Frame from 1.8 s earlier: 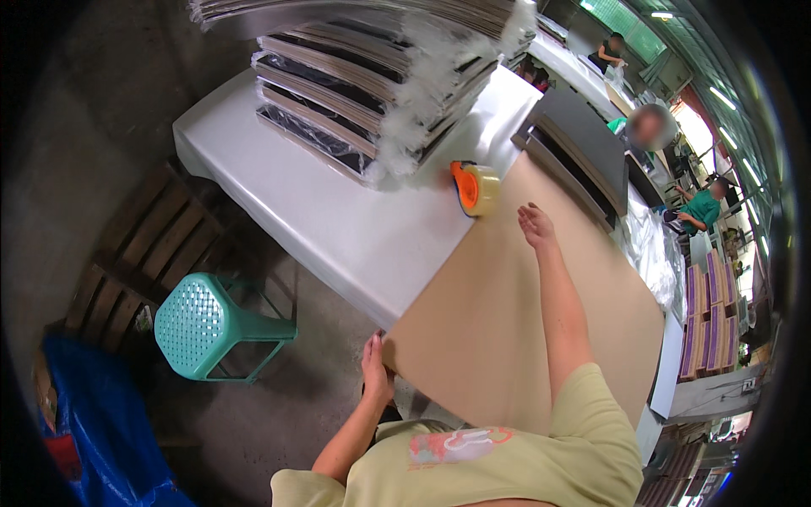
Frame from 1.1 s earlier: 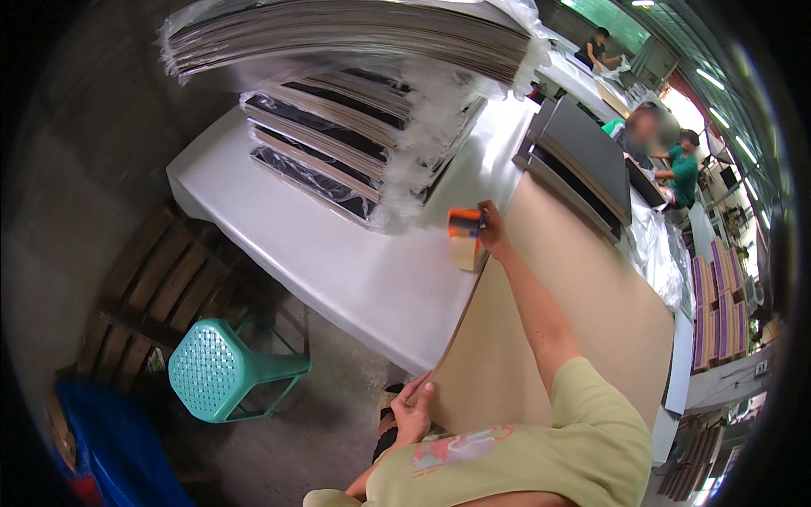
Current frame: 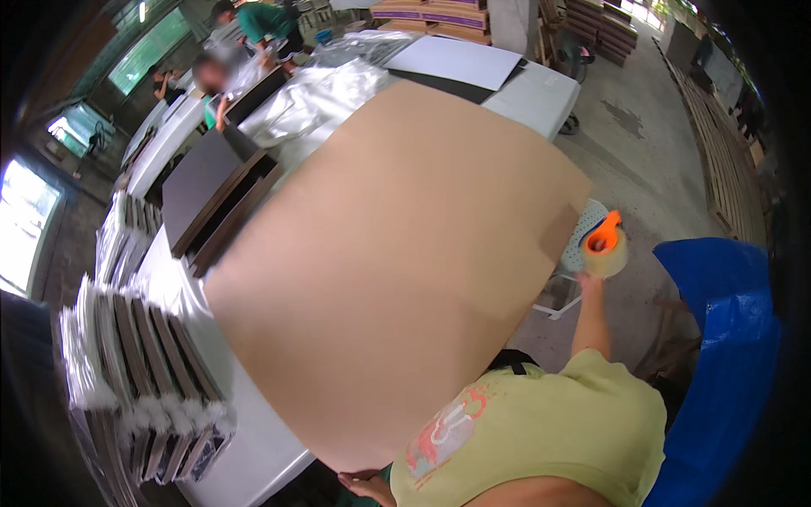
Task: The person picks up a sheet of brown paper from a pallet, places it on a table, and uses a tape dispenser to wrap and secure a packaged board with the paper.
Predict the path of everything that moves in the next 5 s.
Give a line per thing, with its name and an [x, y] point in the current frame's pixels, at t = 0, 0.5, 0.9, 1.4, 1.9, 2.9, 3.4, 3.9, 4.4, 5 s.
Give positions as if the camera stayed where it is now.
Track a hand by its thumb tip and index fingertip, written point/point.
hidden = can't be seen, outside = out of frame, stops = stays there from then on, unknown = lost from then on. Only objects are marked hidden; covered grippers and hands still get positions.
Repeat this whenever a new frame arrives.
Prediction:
orange and blue tape dispenser: [603, 246] [575, 205] [545, 167] [557, 145] [553, 172] [533, 101] [527, 110] stops
large brown paper sheet: [399, 260] [387, 248] [398, 247] [392, 236] [389, 239] [384, 239] [351, 268] stops
bundle of plastic-wrapped black boards: [86, 380] [86, 380] [86, 380] [86, 380] [86, 380] [86, 380] [86, 380] [86, 380] [106, 404] [112, 401]
left hand: [341, 473]/[337, 468] [350, 445]/[361, 445] [358, 450]/[364, 450] [345, 432]/[341, 449] [332, 449]/[331, 459] [364, 430]/[365, 427] [371, 475]/[388, 484] outside outside/[130, 506] outside
right hand: [594, 248]/[587, 243] [571, 211]/[568, 208] [560, 169]/[565, 146] [558, 148]/[557, 146] [550, 181]/[550, 177] [535, 105]/[549, 101] [472, 146]/[470, 139] [227, 271]/[220, 261] [70, 359]/[89, 368] [88, 370]/[87, 346]

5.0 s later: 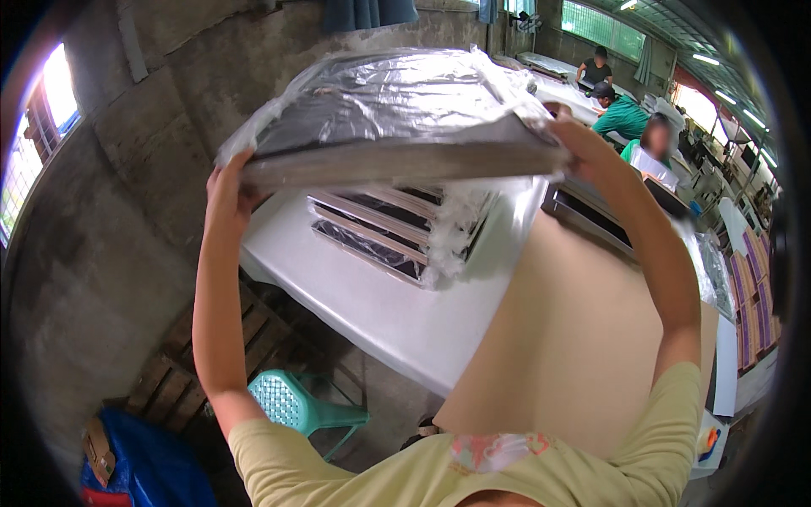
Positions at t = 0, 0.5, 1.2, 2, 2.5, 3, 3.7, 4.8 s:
bundle of plastic-wrapped black boards: [399, 120] [405, 195] [425, 187] [507, 209] [681, 284] [694, 343] [683, 320] hidden
single plastic-wrapped black board: hidden hidden [243, 162] [393, 167] [483, 275] [600, 314] [573, 300] [648, 218]
left hand: [248, 151]/[247, 153] [248, 173]/[276, 167] [306, 184]/[290, 180] [411, 319]/[371, 224] [553, 381]/[582, 287] [606, 400]/[618, 357] [566, 302]/[550, 292] [600, 139]/[589, 139]
right hand: [534, 124]/[539, 118] [580, 214]/[570, 181] [518, 143]/[506, 147] [572, 289]/[564, 270] [665, 366]/[663, 345] [705, 438]/[705, 421] [718, 404]/[723, 392] unknown

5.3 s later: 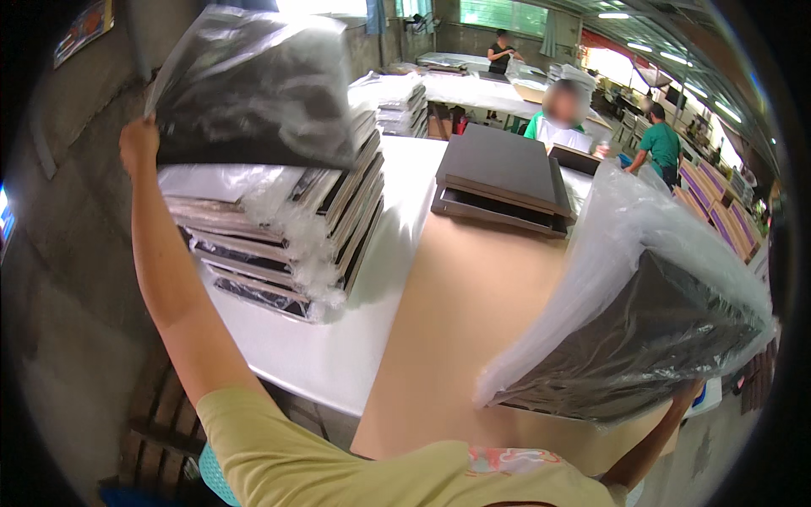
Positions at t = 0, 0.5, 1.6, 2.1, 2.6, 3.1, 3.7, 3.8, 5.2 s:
bundle of plastic-wrapped black boards: [634, 311] [620, 323] [664, 307] [644, 290] [644, 278] [637, 269] [632, 269] [641, 279] [617, 270]
single plastic-wrapped black board: [253, 91] [276, 138] stops
left hand: [150, 114]/[144, 124] [438, 211]/[416, 155] [460, 202]/[392, 173] [495, 254]/[441, 219] [518, 297]/[484, 258] [524, 312]/[499, 274] [485, 340]/[465, 282] [493, 282]/[471, 226] [469, 255]/[464, 243]
right hand: [700, 373]/[703, 358] [700, 381]/[702, 360] [737, 316]/[747, 296] [688, 344]/[697, 313] [696, 302]/[687, 282] [683, 309]/[667, 291] [683, 315]/[678, 301] [685, 321]/[682, 299] [675, 302]/[665, 294]

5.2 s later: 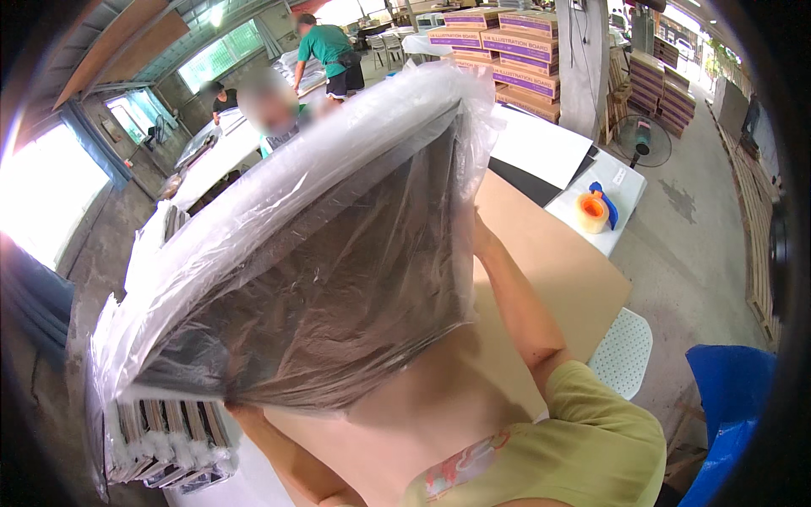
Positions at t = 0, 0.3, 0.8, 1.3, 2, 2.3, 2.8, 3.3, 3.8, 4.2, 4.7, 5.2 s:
large brown paper sheet: [463, 368] [463, 368] [463, 368] [463, 368] [463, 368] [463, 368] [463, 368] [463, 368] [463, 368] [338, 452] [341, 412] [334, 409]
bundle of plastic-wrapped black boards: [329, 266] [316, 276] [337, 297] [321, 295] [322, 285] [338, 289] [352, 309] [403, 349] [401, 340] [402, 338] [402, 335] [397, 342]
left hand: [208, 392]/[215, 370] [242, 402]/[225, 387] [286, 413]/[266, 406] [310, 413]/[280, 404] [297, 417]/[274, 408] [295, 413]/[273, 405] [309, 392]/[310, 389] [346, 374]/[355, 391] [287, 457]/[280, 470] [290, 484]/[282, 487] [264, 483]/[254, 473] [261, 498]/[234, 481]
right hand: [442, 207]/[435, 201] [429, 255]/[434, 226] [490, 251]/[470, 242] [447, 276]/[456, 236] [460, 264]/[448, 258] [437, 282]/[439, 256] [446, 269]/[459, 282] [439, 293]/[453, 302] [434, 278]/[443, 293] [432, 276]/[439, 294] [436, 277]/[444, 290] [433, 285]/[447, 293]

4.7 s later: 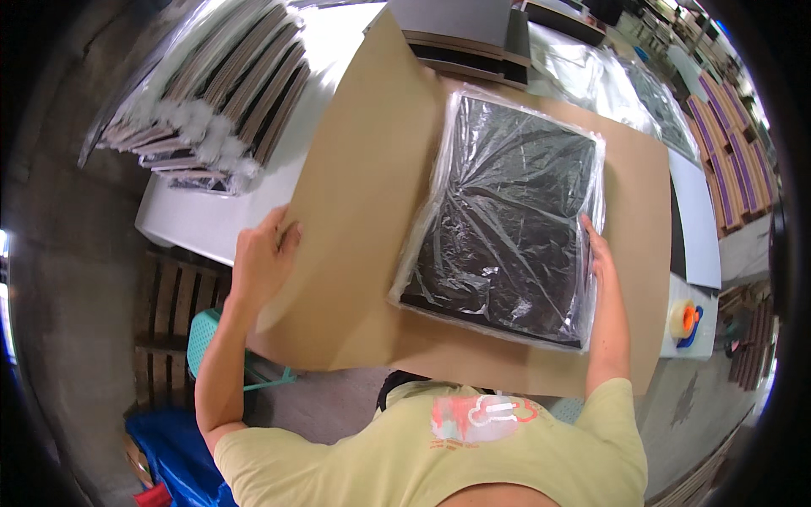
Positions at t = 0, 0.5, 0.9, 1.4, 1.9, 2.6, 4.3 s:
large brown paper sheet: [456, 228] [529, 231] [538, 230] [504, 238] [507, 242] [504, 244] [503, 250]
bundle of plastic-wrapped black boards: [509, 218] [574, 223] [593, 226] [650, 270] [659, 265] [664, 265] [597, 168]
left hand: [294, 227]/[293, 207] [266, 239]/[255, 201] [276, 257]/[278, 198] [539, 316]/[574, 275] [555, 317]/[593, 280] [555, 319]/[580, 282] [457, 145]/[442, 137]
right hand: [583, 214]/[571, 228] [577, 215]/[569, 232] [576, 218]/[573, 234] [569, 212]/[565, 229] [571, 216]/[572, 234] [578, 215]/[572, 233] [557, 247]/[605, 227]

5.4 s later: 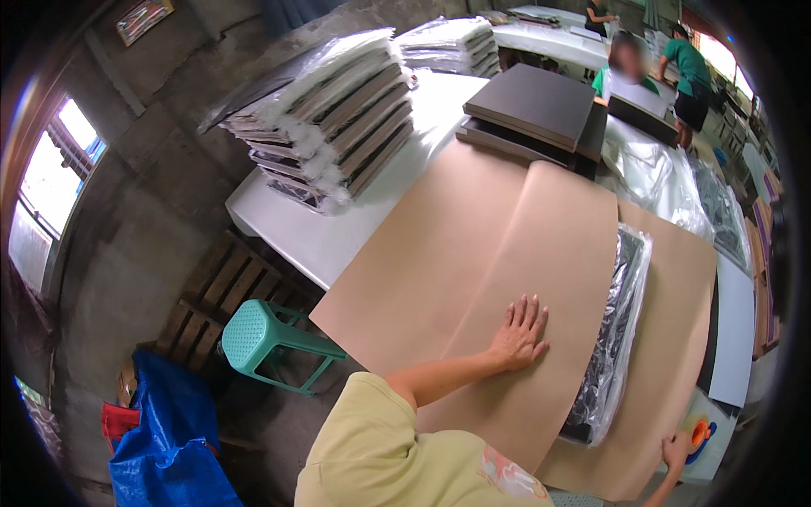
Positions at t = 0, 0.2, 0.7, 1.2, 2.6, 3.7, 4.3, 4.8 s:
large brown paper sheet: [545, 317] [566, 318] [556, 309] [558, 316] [556, 334] [543, 303] [553, 327] [569, 344]
left hand: [547, 342]/[545, 306] [557, 342]/[556, 308] [542, 336]/[545, 318] [537, 329]/[528, 330] [538, 327]/[525, 330] [526, 317]/[532, 288] [525, 321]/[540, 300] [513, 341]/[526, 301]
right hand: [667, 441]/[672, 439] [589, 416]/[595, 425] [499, 386]/[509, 396] [579, 381]/[584, 379] [607, 402]/[615, 401] [527, 291]/[540, 302] [544, 300]/[551, 286] [671, 460]/[686, 473]

